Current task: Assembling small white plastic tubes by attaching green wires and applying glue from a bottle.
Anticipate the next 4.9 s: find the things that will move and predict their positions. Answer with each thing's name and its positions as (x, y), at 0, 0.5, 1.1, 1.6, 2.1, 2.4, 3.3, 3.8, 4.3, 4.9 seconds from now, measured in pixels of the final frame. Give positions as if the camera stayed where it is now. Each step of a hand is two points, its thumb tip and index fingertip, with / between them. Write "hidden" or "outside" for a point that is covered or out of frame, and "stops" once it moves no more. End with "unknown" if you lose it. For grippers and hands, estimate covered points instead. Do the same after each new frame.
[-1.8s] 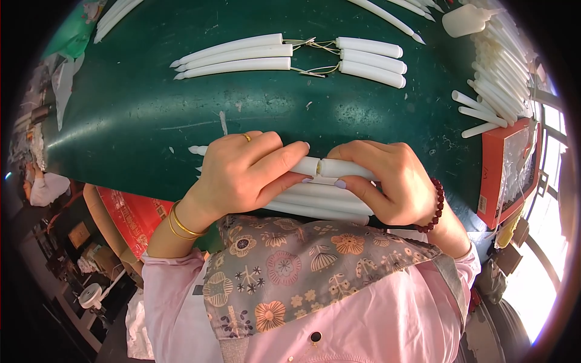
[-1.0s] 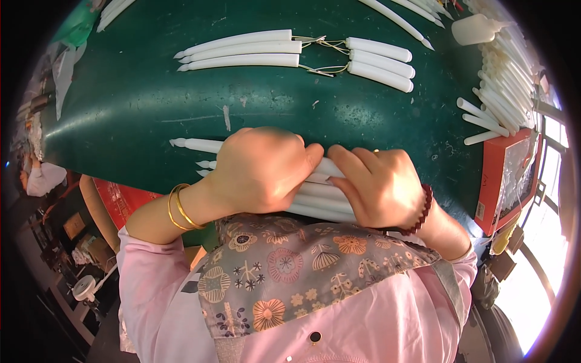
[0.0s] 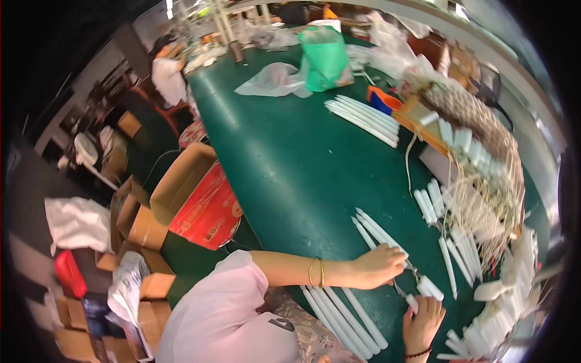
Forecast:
white LED taper candle: (385, 263) (379, 261) (379, 280) (377, 290) (378, 287) (377, 290) (383, 291) (396, 286) (392, 290) (381, 308)
left hand: (391, 282)/(395, 271) (397, 291)/(393, 285) (380, 304)/(396, 287) (379, 309)/(386, 298) (377, 313)/(386, 301) (374, 326)/(378, 306) (379, 317)/(373, 299) (376, 292)/(392, 282) (374, 293)/(394, 286) (359, 311)/(377, 304)
right hand: (411, 311)/(418, 299) (403, 305)/(410, 292) (398, 308)/(397, 310) (385, 318)/(388, 320) (389, 318)/(390, 319) (382, 320)/(382, 320) (386, 320)/(385, 311) (390, 312)/(397, 294) (387, 317)/(396, 297) (378, 329)/(382, 314)

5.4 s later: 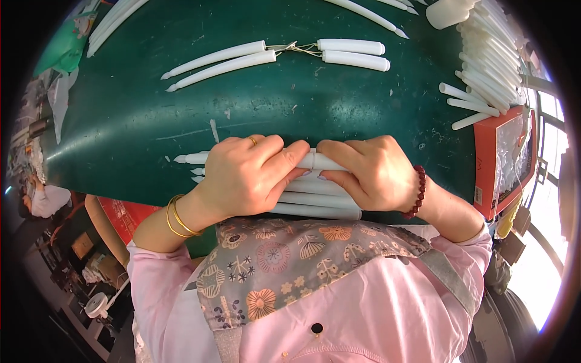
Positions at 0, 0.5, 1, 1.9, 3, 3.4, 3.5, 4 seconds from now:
white LED taper candle: (300, 160) (303, 149) (288, 110) (281, 131) stops
white LED taper candle: (265, 57) (265, 57) (265, 57) (286, 80) (273, 109) (277, 102) (283, 110) (269, 129)
left hand: (293, 169)/(302, 147) (291, 159)/(302, 135) (285, 120)/(280, 106) (273, 85)/(274, 72) (298, 111)/(293, 95) (283, 116)/(285, 93) (287, 121)/(289, 99) (287, 132)/(261, 124)
right hand: (326, 177)/(322, 150) (321, 165)/(317, 140) (330, 124)/(327, 100) (335, 84)/(333, 64) (318, 108)/(316, 95) (322, 113)/(326, 114) (320, 116)/(324, 116) (323, 141)/(301, 111)

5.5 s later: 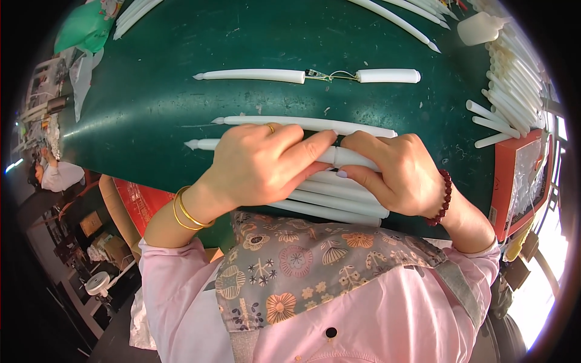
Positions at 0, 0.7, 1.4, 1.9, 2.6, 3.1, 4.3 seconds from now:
white LED taper candle: (313, 153) (322, 125) (324, 106) stops
white LED taper candle: (293, 76) (293, 76) (297, 74) (307, 97) (333, 97) (336, 126) (322, 121)
left hand: (318, 161)/(330, 134) (331, 132)/(338, 104) (305, 80)/(306, 61) (337, 95)/(347, 80) (323, 100)/(348, 78) (344, 138)/(349, 110) (328, 135)/(327, 112)
right hand: (349, 171)/(349, 147) (357, 140)/(355, 113) (382, 82)/(376, 65) (353, 98)/(362, 85) (368, 110)/(370, 109) (355, 132)/(364, 129) (375, 137)/(345, 121)

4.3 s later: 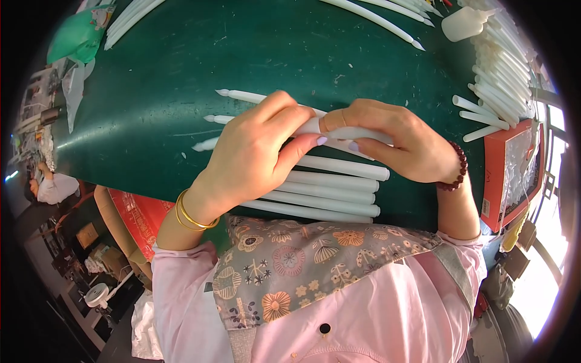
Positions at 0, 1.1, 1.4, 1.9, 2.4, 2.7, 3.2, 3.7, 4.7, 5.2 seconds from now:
white LED taper candle: (307, 127) (306, 161) (307, 164) (309, 90) (307, 112) (300, 115) (304, 107) (315, 108) (296, 105) (302, 101)
left hand: (314, 139)/(311, 118) (320, 171)/(323, 151) (322, 171)/(326, 149) (298, 97)/(312, 81) (307, 125)/(308, 107) (290, 123)/(296, 104) (298, 116)/(298, 102) (288, 113)/(294, 96) (293, 113)/(297, 97) (302, 111)/(302, 98)
right hand: (360, 139)/(329, 125) (351, 170)/(343, 146) (357, 170)/(346, 146) (362, 109)/(355, 87) (359, 128)/(348, 106) (367, 127)/(358, 109) (447, 52)/(444, 41) unknown

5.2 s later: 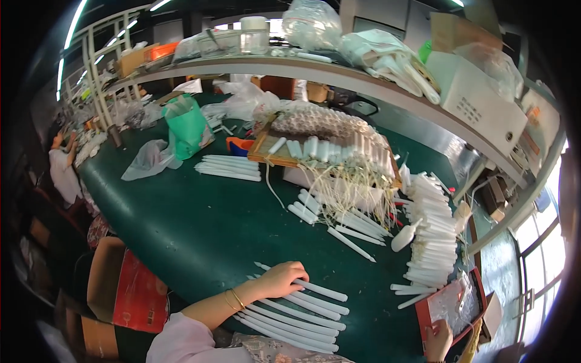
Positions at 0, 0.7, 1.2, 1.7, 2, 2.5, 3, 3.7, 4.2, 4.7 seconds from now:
white LED taper candle: (298, 312) (298, 312) (298, 312) (298, 312) (298, 312) (298, 312) (298, 312) (280, 296) (241, 235) (206, 191)
white LED taper candle: (298, 301) (298, 301) (298, 301) (298, 301) (298, 301) (298, 301) (298, 301) (281, 288) (241, 230) (208, 186)
white LED taper candle: (304, 297) (304, 297) (304, 297) (304, 297) (304, 297) (304, 297) (304, 297) (283, 281) (243, 224) (210, 182)
white LED taper candle: (304, 283) (285, 275) (283, 284) (278, 275) (286, 284) (305, 276) (304, 286) (292, 276) (252, 217) (213, 178)
bunch of white taper candles: (289, 327) (289, 327) (289, 327) (289, 327) (289, 327) (289, 327) (289, 327) (280, 308) (240, 245) (204, 199)
white LED taper candle: (281, 338) (281, 338) (281, 338) (281, 338) (281, 338) (281, 338) (281, 338) (276, 316) hidden hidden
left hand: (301, 289)/(304, 282) (295, 283)/(300, 277) (293, 284)/(299, 278) (290, 281)/(297, 276) (296, 285)/(302, 278) (301, 278)/(304, 270) (292, 302)/(304, 278) (268, 315)/(297, 282) (229, 245)/(248, 216) (199, 190)/(202, 172)
right hand: (429, 329)/(434, 329) (403, 340)/(409, 341) (413, 344)/(419, 344) (468, 341)/(473, 338) (428, 338)/(432, 334) (336, 285)/(337, 274) (337, 298)/(335, 282) (328, 304)/(333, 283) (265, 261)/(266, 236) (299, 271)/(294, 260)

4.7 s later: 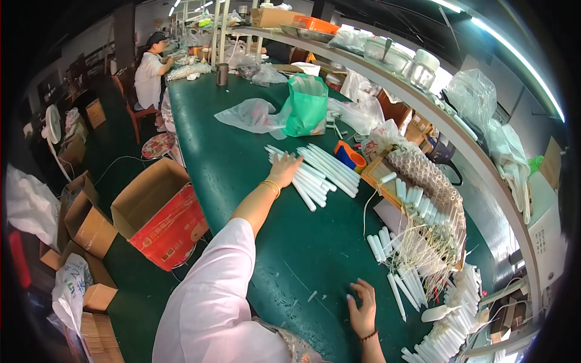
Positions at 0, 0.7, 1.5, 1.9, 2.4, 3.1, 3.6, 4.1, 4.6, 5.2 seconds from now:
bunch of wired white candle tubes: (410, 283) (410, 283) (410, 283) (410, 283) (410, 283) (408, 279) (383, 304) (375, 303) (359, 325) (344, 359)
white LED taper candle: (398, 296) (398, 296) (398, 296) (398, 296) (398, 296) (398, 296) (393, 319) (377, 331) (386, 323) outside
left hand: (292, 172)/(304, 158) (348, 227)/(351, 220) (277, 199)/(278, 184) (278, 146)/(274, 139) (277, 131)/(274, 129) (381, 312)/(392, 312) (377, 299)/(404, 303) (366, 310)/(390, 313) (356, 328)/(368, 330) outside/(359, 362)
right hand: (349, 299)/(353, 287) (347, 325)/(349, 317) (350, 324)/(351, 316) (351, 325)/(351, 316) (351, 322)/(351, 314) (414, 285)/(420, 280) (397, 305)/(397, 302) (377, 334)/(384, 327) (380, 337)/(387, 328) outside

